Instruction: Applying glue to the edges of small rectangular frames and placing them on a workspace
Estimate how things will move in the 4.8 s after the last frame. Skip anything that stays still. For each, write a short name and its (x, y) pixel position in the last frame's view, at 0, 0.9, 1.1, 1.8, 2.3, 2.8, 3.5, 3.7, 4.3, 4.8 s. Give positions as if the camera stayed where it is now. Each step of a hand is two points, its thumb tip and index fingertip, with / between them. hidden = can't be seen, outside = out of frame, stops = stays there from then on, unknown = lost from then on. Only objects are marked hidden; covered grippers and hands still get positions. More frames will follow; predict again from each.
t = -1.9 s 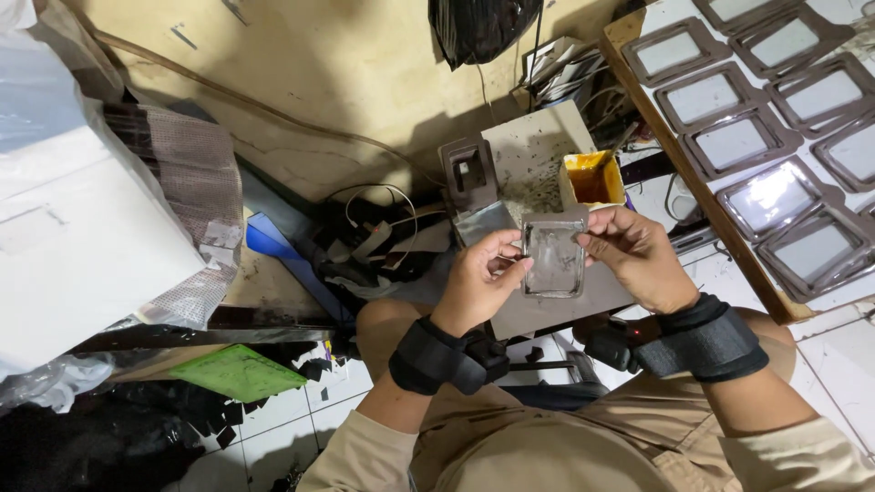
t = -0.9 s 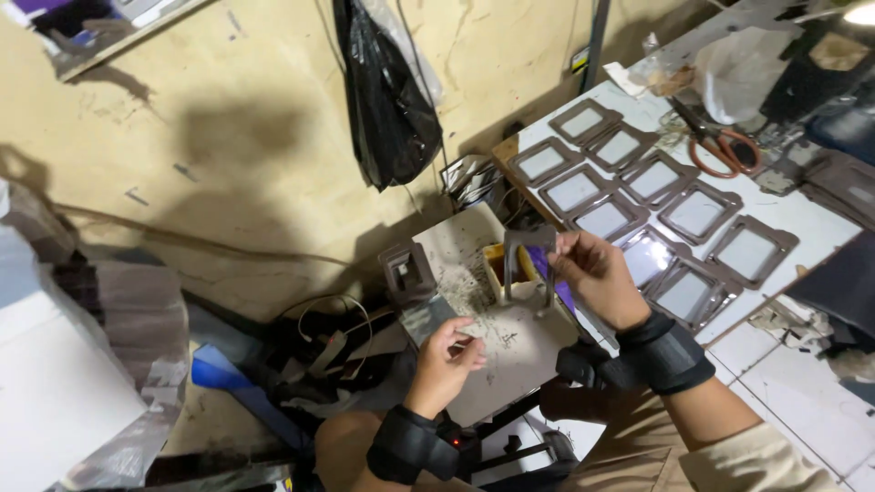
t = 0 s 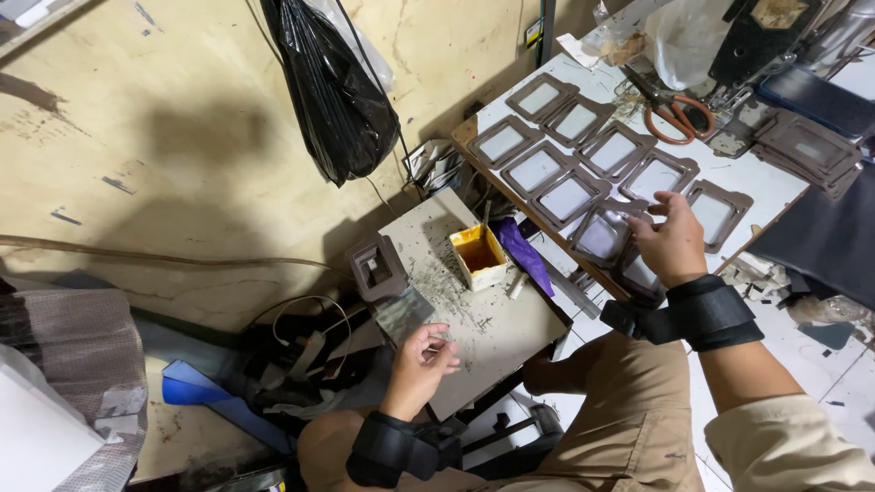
left hand: (453, 346)/(450, 329) (451, 346)/(448, 330) (453, 346)/(450, 330) (452, 351)/(449, 334) (451, 352)/(443, 332) (440, 346)/(439, 333) (392, 299)/(385, 287) (392, 292)/(385, 282) (387, 284)/(382, 279) (381, 276)/(376, 269)
right hand: (630, 217)/(654, 197) (625, 234)/(656, 189) (611, 286)/(644, 195) (610, 286)/(639, 195) (580, 268)/(605, 189) (580, 246)/(607, 169) (518, 281)/(506, 275) (525, 280)/(518, 273) (523, 287)/(517, 286) (537, 279)/(528, 275)

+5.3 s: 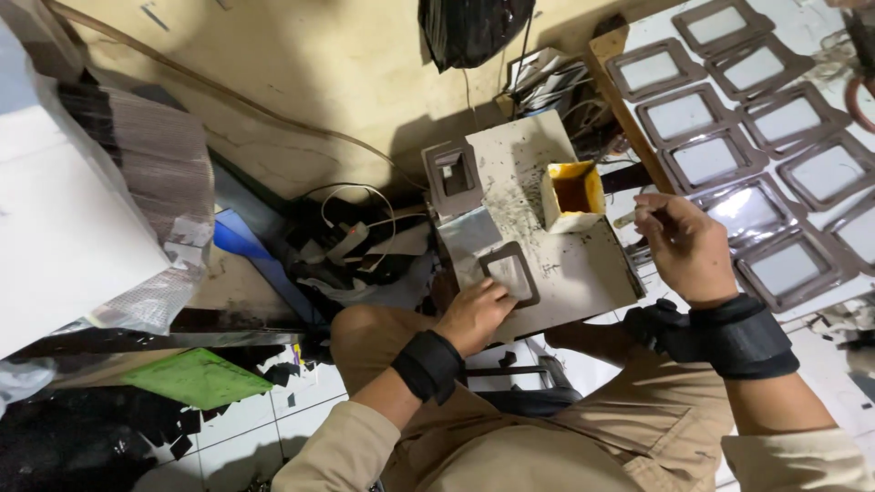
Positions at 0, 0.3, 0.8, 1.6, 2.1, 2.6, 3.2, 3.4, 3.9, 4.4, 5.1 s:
small white glue applicator: (630, 217) (624, 207) (600, 190) (594, 193) (546, 240) (507, 254) (505, 254) (505, 254) (507, 266) (513, 284) (509, 290)
left hand: (497, 307)/(513, 300) (502, 292)/(502, 283) (496, 279)/(495, 256) (490, 272)/(492, 266) (488, 262)/(496, 258) (484, 265)/(491, 258) (478, 261)/(487, 271) (479, 262)/(487, 270) (487, 267)/(490, 269) (488, 268)/(493, 262) (481, 267)/(493, 249)
right hand: (641, 216)/(636, 205) (632, 208)/(631, 192) (602, 189)/(603, 176) (596, 192)/(594, 179) (553, 238)/(543, 227) (507, 255)/(505, 243) (508, 253)/(504, 242) (509, 254)/(505, 243) (508, 266)/(505, 257) (509, 283)/(509, 274) (508, 289)/(507, 281)

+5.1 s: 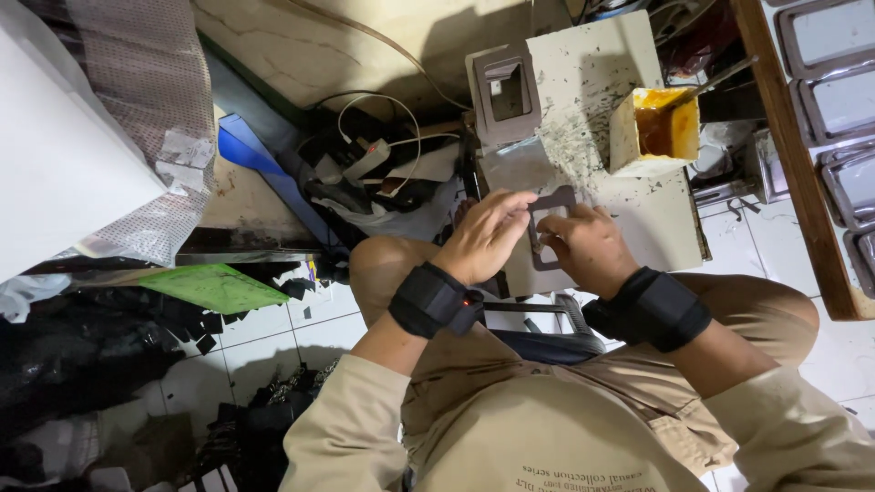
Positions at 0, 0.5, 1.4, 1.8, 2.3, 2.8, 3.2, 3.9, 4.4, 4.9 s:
open brown rectangular frame: (554, 230) (551, 232) (556, 230) (566, 255) (564, 246) (561, 237) (557, 236) (551, 237) (555, 234) (554, 230)
small white glue applicator: (543, 242) (543, 245) (565, 249) (663, 136) (644, 144) (653, 166) (543, 213) (534, 219) (536, 236) (537, 250)
left hand: (522, 217)/(537, 196) (521, 222)/(526, 206) (529, 222)/(530, 199) (544, 231)/(555, 215) (575, 216)/(595, 214) (513, 220)/(517, 213) (518, 227)/(520, 220) (536, 252)/(521, 208) (542, 266)/(522, 213) (529, 261)/(518, 220)
right hand: (544, 242)/(544, 233) (546, 244)/(545, 237) (574, 260)/(565, 240) (672, 138)/(676, 119) (660, 141)/(659, 131) (664, 159)/(659, 155) (547, 218)/(544, 203) (541, 217)/(540, 207) (538, 235)/(537, 226) (543, 247)/(543, 249)

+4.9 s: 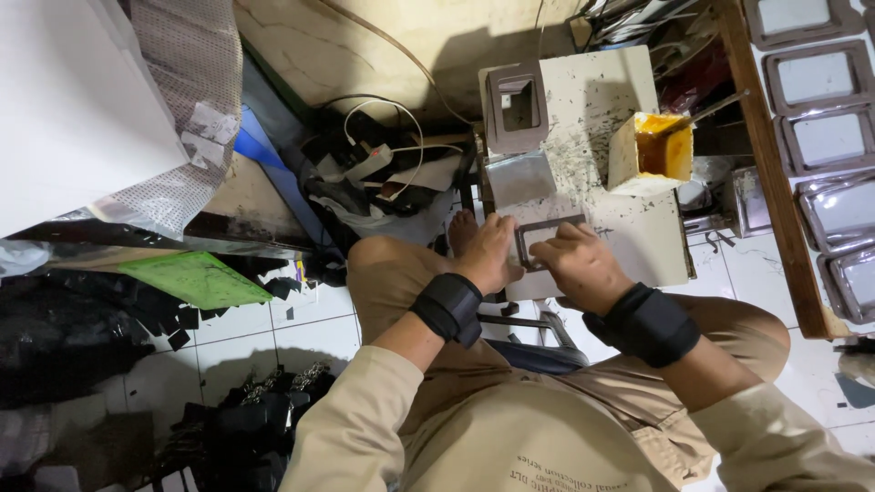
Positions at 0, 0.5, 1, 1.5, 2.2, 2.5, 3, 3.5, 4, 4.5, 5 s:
open brown rectangular frame: (551, 242) (563, 251) (574, 248) (559, 254) (558, 248) stops
small white glue applicator: (535, 260) (661, 156) (646, 155) (662, 161) (550, 212) (547, 212) (547, 220) (547, 248) (558, 254) (554, 244) (538, 249)
left hand: (524, 271)/(516, 230) (536, 273)/(547, 253) (555, 280)/(562, 264) (525, 247)/(529, 236) (537, 247)/(528, 214) (537, 242)/(521, 217) (541, 263)/(526, 221) (555, 287)/(527, 216) (543, 285)/(532, 217) (523, 262)/(535, 211) (525, 262)/(521, 250)
right hand: (541, 257)/(541, 259) (669, 158)/(677, 141) (656, 156)/(656, 141) (669, 157)/(670, 142) (554, 216)/(552, 203) (552, 213)/(550, 203) (555, 223)/(552, 212) (550, 246)/(552, 235) (568, 255)/(562, 249) (555, 248)/(552, 235) (546, 246)/(542, 241)

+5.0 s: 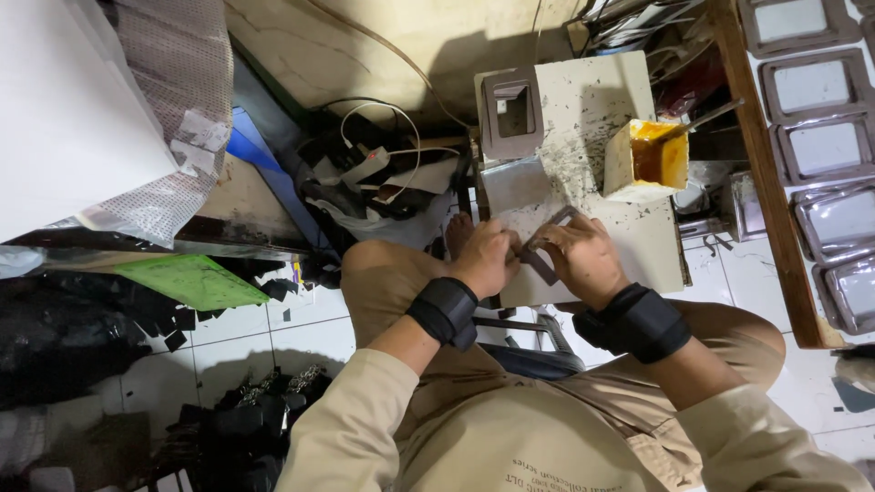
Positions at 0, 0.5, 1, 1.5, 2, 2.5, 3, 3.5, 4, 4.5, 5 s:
open brown rectangular frame: (555, 245) (557, 243) (556, 241) (555, 240) (552, 264) (547, 259) stops
small white glue applicator: (533, 247) (540, 257) (549, 268) (600, 231) (644, 200) (664, 186) (661, 182) (677, 159) (645, 148) (658, 145) (681, 134)
clear plastic sheet: hidden hidden hidden hidden hidden (517, 183) (522, 184) (529, 180) (540, 187) (562, 179) (588, 185)
left hand: (521, 261)/(517, 248) (524, 261)/(514, 251) (524, 258)/(511, 245) (519, 256)/(515, 241) (541, 218)/(557, 228) (491, 176)/(499, 164) (508, 190)/(490, 174) (516, 188)/(507, 178) (532, 201)/(542, 168) (540, 192)/(552, 171) (567, 208)/(587, 186)
right hand: (542, 244)/(537, 239) (548, 254)/(544, 256) (552, 302)/(551, 275) (612, 237)/(608, 229) (653, 208)/(657, 197) (676, 193)/(679, 186) (669, 192)/(674, 183) (689, 162)/(693, 154) (651, 151)/(651, 138) (666, 144)/(668, 129) (704, 142)/(703, 110)

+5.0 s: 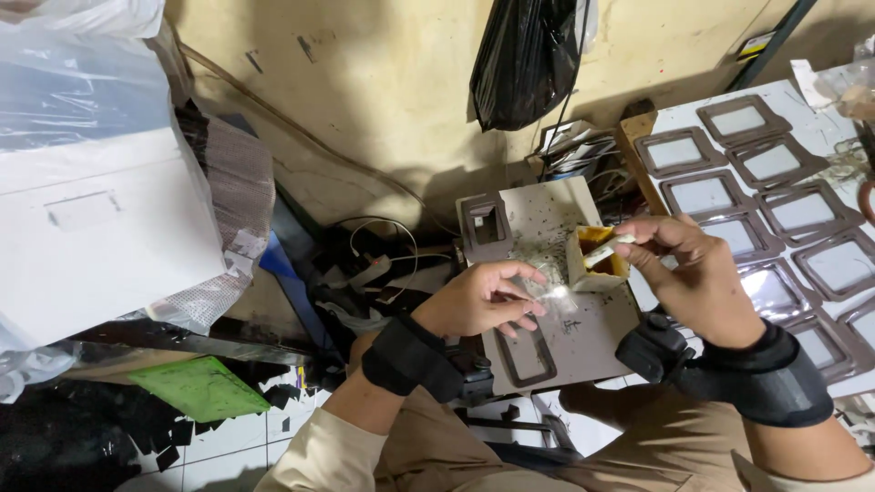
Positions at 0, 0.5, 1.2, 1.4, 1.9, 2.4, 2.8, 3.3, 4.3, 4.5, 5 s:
small white glue applicator: (607, 249) (571, 267) (579, 283) (585, 288) (610, 259) (591, 254) (583, 273) (580, 291) (612, 260) (600, 257) (572, 261)
clear plastic sheet: (544, 288) (554, 301) (545, 286) (543, 286) (539, 264) (548, 276) (540, 267) (541, 263) (553, 272) (550, 274) (548, 277)
left hand: (532, 307)/(547, 288) (537, 313)/(555, 296) (531, 304)/(548, 288) (529, 301)/(544, 285) (528, 284)/(522, 274) (540, 286)/(532, 271) (539, 280)/(531, 263) (540, 269)/(532, 254) (545, 290)/(548, 276) (548, 294)/(551, 272) (546, 295)/(549, 266)
right hand: (623, 254)/(618, 232) (584, 273)/(578, 250) (592, 293)/(586, 270) (597, 298)/(587, 277) (620, 273)/(622, 250) (602, 254)/(605, 245) (593, 276)/(598, 270) (592, 296)/(590, 293) (619, 275)/(628, 256) (611, 269)/(613, 252) (598, 267)/(596, 261)

